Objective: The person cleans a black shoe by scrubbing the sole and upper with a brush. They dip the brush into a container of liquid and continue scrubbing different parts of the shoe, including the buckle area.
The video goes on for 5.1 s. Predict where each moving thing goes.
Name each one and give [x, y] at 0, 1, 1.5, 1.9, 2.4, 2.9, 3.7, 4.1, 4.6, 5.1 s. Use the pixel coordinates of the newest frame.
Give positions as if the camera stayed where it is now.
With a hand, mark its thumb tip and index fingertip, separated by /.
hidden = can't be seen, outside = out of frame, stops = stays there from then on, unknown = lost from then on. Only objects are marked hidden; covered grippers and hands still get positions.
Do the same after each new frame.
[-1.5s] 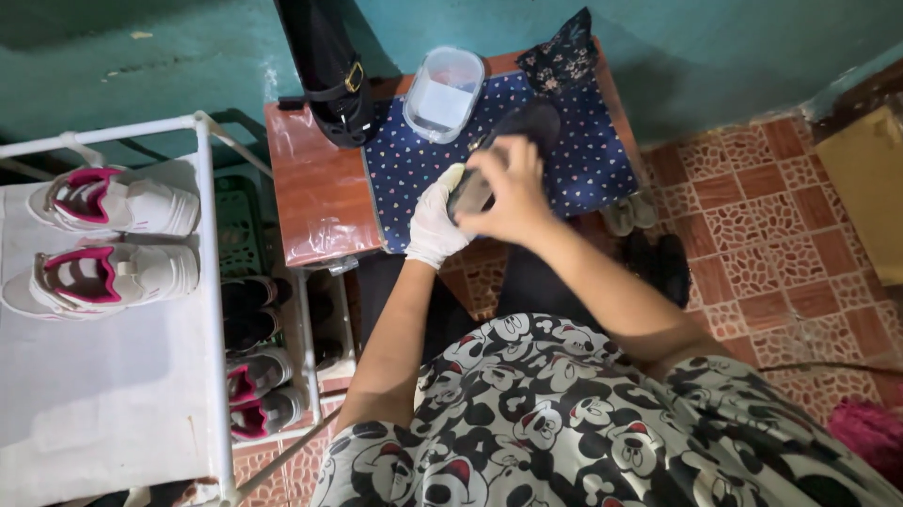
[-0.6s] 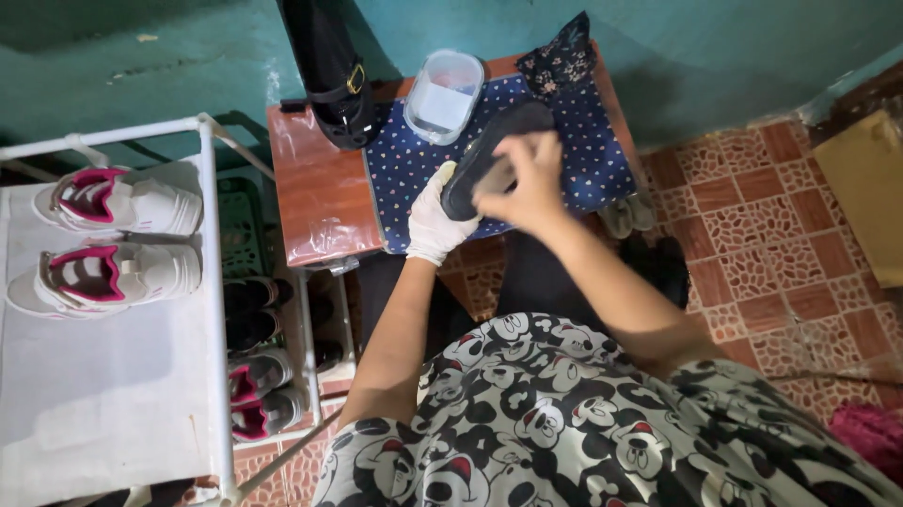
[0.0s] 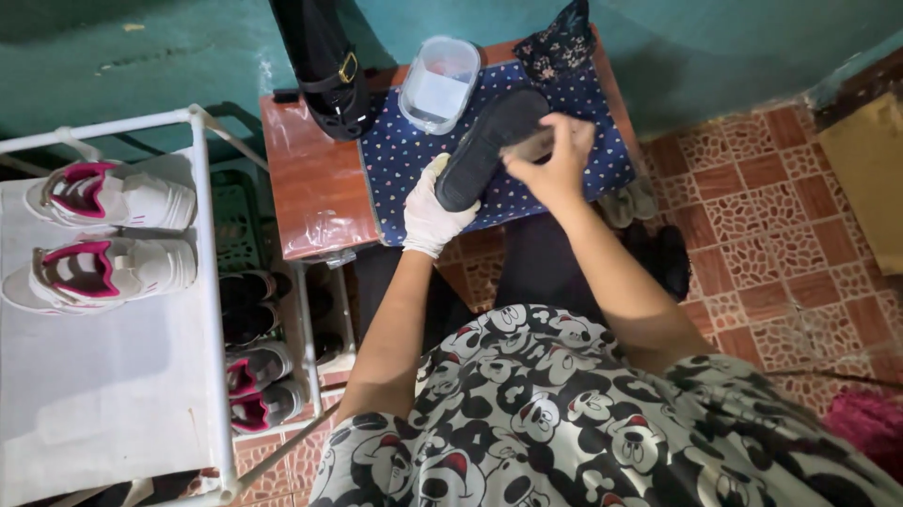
black shoe: [490, 146] [484, 139] [474, 153] [469, 152] [482, 130] [543, 124] [543, 124] [543, 124] hidden hidden
wooden scrub brush: [531, 146] [506, 149] [506, 117] [507, 121] [501, 146] [506, 186] [557, 140] [596, 129] [591, 120] [545, 128]
clear plastic container: [439, 85] [439, 85] [439, 85] [439, 85] [439, 85] [442, 81] [482, 80] [479, 89] [497, 108] [512, 115]
left hand: [481, 203]/[446, 154] [478, 201]/[444, 152] [483, 204]/[448, 152] [482, 206]/[447, 155] [481, 199]/[449, 148] [422, 112]/[414, 121] [437, 115]/[422, 139] [441, 142]/[422, 123] [458, 165]/[430, 121] [490, 178]/[457, 141]
right hand: [511, 165]/[541, 122] [486, 174]/[508, 115] [482, 134]/[500, 101] [483, 149]/[496, 116] [471, 181]/[483, 140] [472, 215]/[500, 170] [566, 126]/[570, 111] [660, 105]/[594, 110] [626, 139]/[603, 92] [504, 166]/[551, 115]

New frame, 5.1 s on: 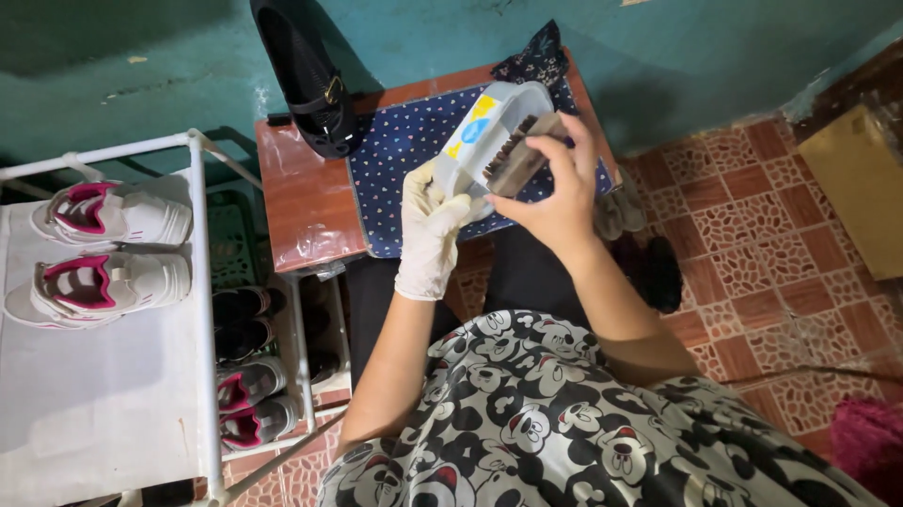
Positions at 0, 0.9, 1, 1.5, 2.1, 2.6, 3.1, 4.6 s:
wooden scrub brush: [525, 154] [510, 161] [503, 171] [508, 171] [507, 167] [500, 163] [515, 162] [502, 170]
left hand: [473, 202]/[441, 167] [482, 203]/[440, 168] [479, 200]/[438, 169] [478, 201]/[444, 175] [493, 196]/[462, 158] [480, 195]/[449, 163] [492, 203]/[459, 161] [482, 196]/[443, 163]
right hand: [487, 190]/[529, 142] [480, 204]/[508, 160] [476, 213]/[498, 167] [484, 204]/[516, 159] [481, 192]/[517, 149] [470, 192]/[502, 143] [482, 192]/[513, 138] [472, 206]/[507, 164]

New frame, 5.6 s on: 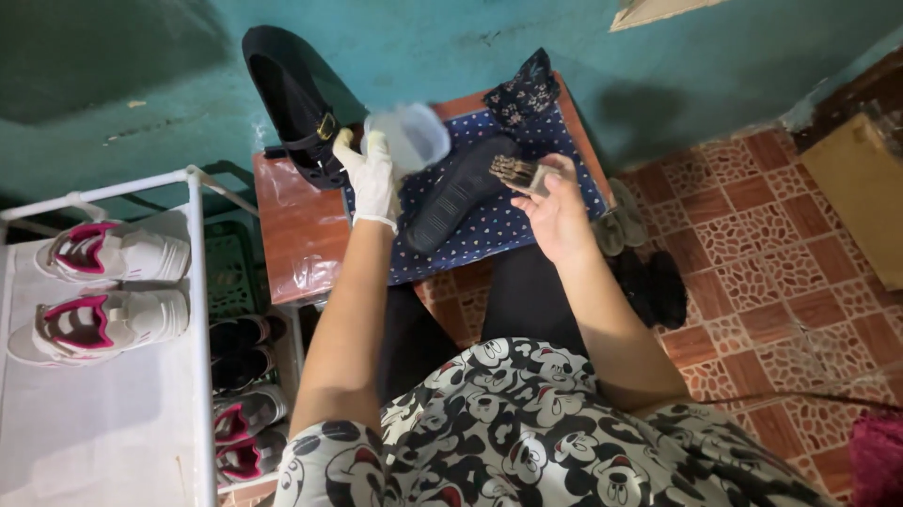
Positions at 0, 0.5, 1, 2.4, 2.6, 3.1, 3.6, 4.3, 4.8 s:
black shoe: [460, 193] [460, 193] [436, 235] [448, 212] [440, 218] [439, 218] [448, 195] [453, 192] [457, 192]
wooden scrub brush: [522, 175] [540, 169] [337, 139] [485, 169] [463, 193] [465, 182] [474, 193] [471, 208] [449, 234]
clear plastic container: [406, 141] [403, 154] [368, 175] stops
left hand: [377, 128]/[344, 127] [395, 179]/[355, 175] [447, 276]/[405, 221] [452, 265]/[419, 207] [454, 264]/[422, 207] [454, 264]/[421, 206] [456, 263]/[424, 202] stops
right hand: [551, 171]/[547, 159] [565, 154]/[560, 151] [353, 166]/[352, 84] [467, 181]/[495, 139] [445, 212]/[466, 171] [444, 203]/[457, 172] [450, 221]/[456, 190] [443, 227]/[451, 196] [424, 271]/[422, 232]

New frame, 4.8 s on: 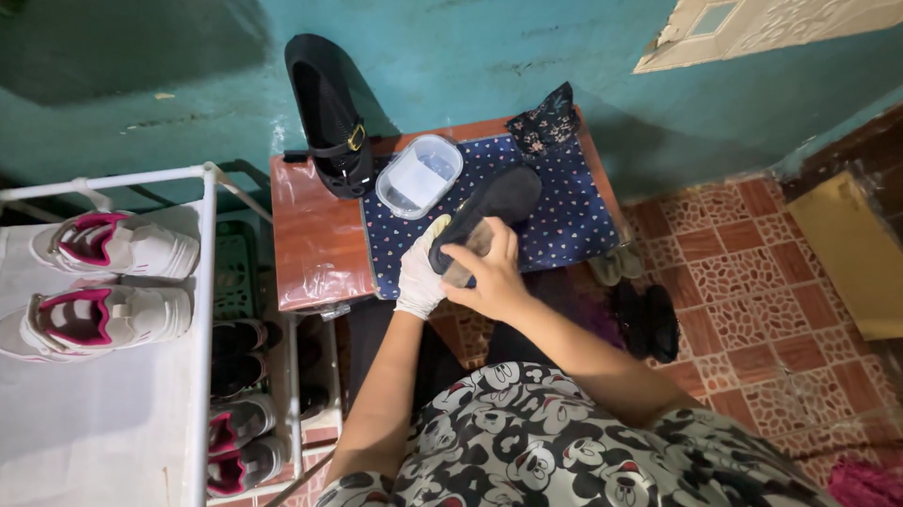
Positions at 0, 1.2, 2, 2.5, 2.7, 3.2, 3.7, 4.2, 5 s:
black shoe: [484, 213] [468, 234] [476, 222] [473, 224] [472, 226] [465, 228] [450, 246] [489, 205] [477, 219]
wooden scrub brush: [470, 253] [497, 193] [513, 212] [511, 212] [511, 203] [503, 193] [476, 202] [457, 222] [519, 167]
right hand: [442, 288]/[444, 250] [472, 208]/[474, 179] [489, 229]/[495, 199] [485, 227]/[491, 202] [487, 214]/[497, 186] [481, 206]/[490, 182] [447, 230]/[447, 198] [433, 244]/[436, 212] [502, 175]/[516, 162]

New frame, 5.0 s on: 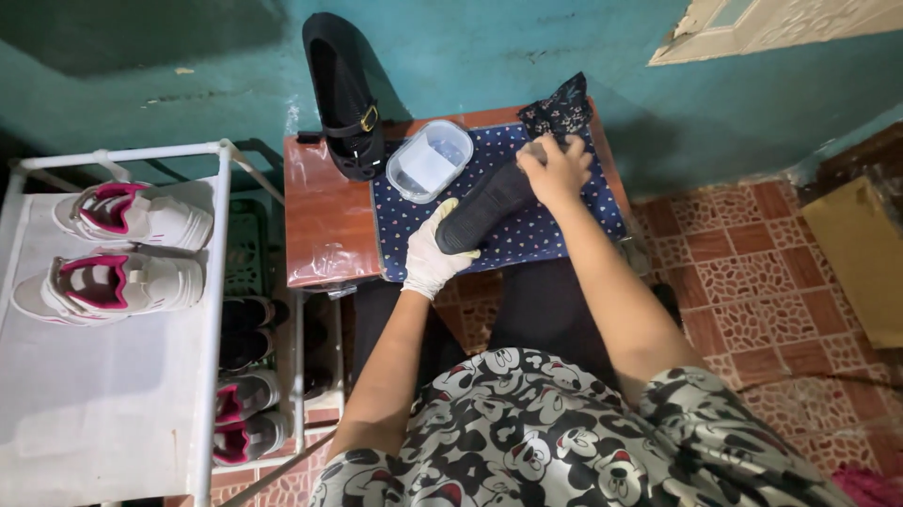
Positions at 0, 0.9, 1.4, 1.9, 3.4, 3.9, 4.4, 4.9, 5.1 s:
black shoe: [492, 201] [469, 222] [471, 221] [469, 219] [490, 207] [493, 206] [492, 208] [475, 216] [494, 203]
wooden scrub brush: [538, 151] [491, 190] [497, 184] [493, 199] [529, 158] [533, 149] [534, 152] [503, 199] [558, 169]
right hand: [520, 159]/[534, 146] [474, 203]/[473, 185] [479, 200]/[475, 182] [476, 219]/[471, 195] [519, 160]/[537, 153] [518, 155]/[535, 144] [523, 158]/[536, 145] [487, 211]/[497, 197] [547, 168]/[563, 163]

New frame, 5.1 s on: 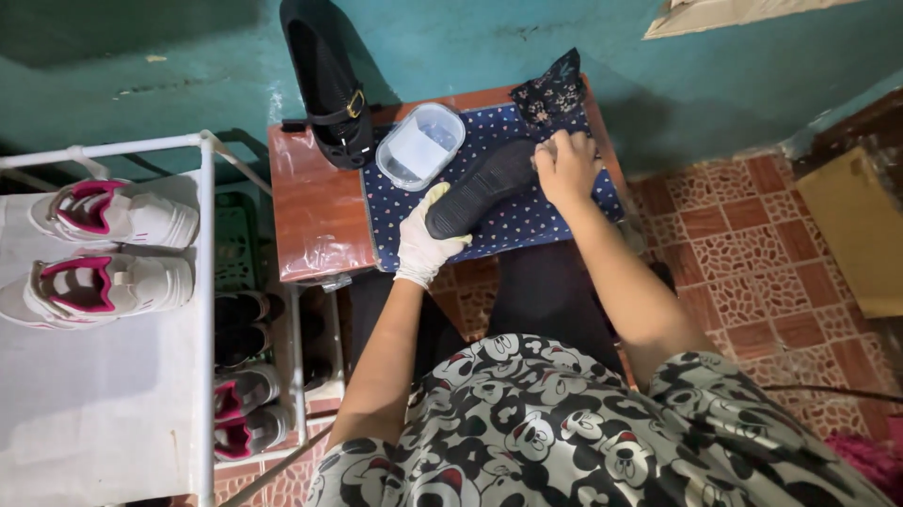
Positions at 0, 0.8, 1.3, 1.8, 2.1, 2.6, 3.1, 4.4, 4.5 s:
black shoe: [484, 187] [467, 204] [464, 207] [471, 204] [479, 193] [459, 210] [501, 181] [511, 173] [511, 170]
wooden scrub brush: [547, 151] [489, 158] [462, 180] [462, 158] [519, 149] [479, 186] [462, 196] [449, 203] [453, 201]
right hand: [537, 150]/[553, 145] [482, 165]/[497, 150] [448, 195]/[451, 168] [447, 172]/[453, 151] [496, 157]/[519, 139] [453, 208]/[452, 180] [440, 219]/[449, 182] [424, 228]/[423, 204] [431, 223]/[432, 196]

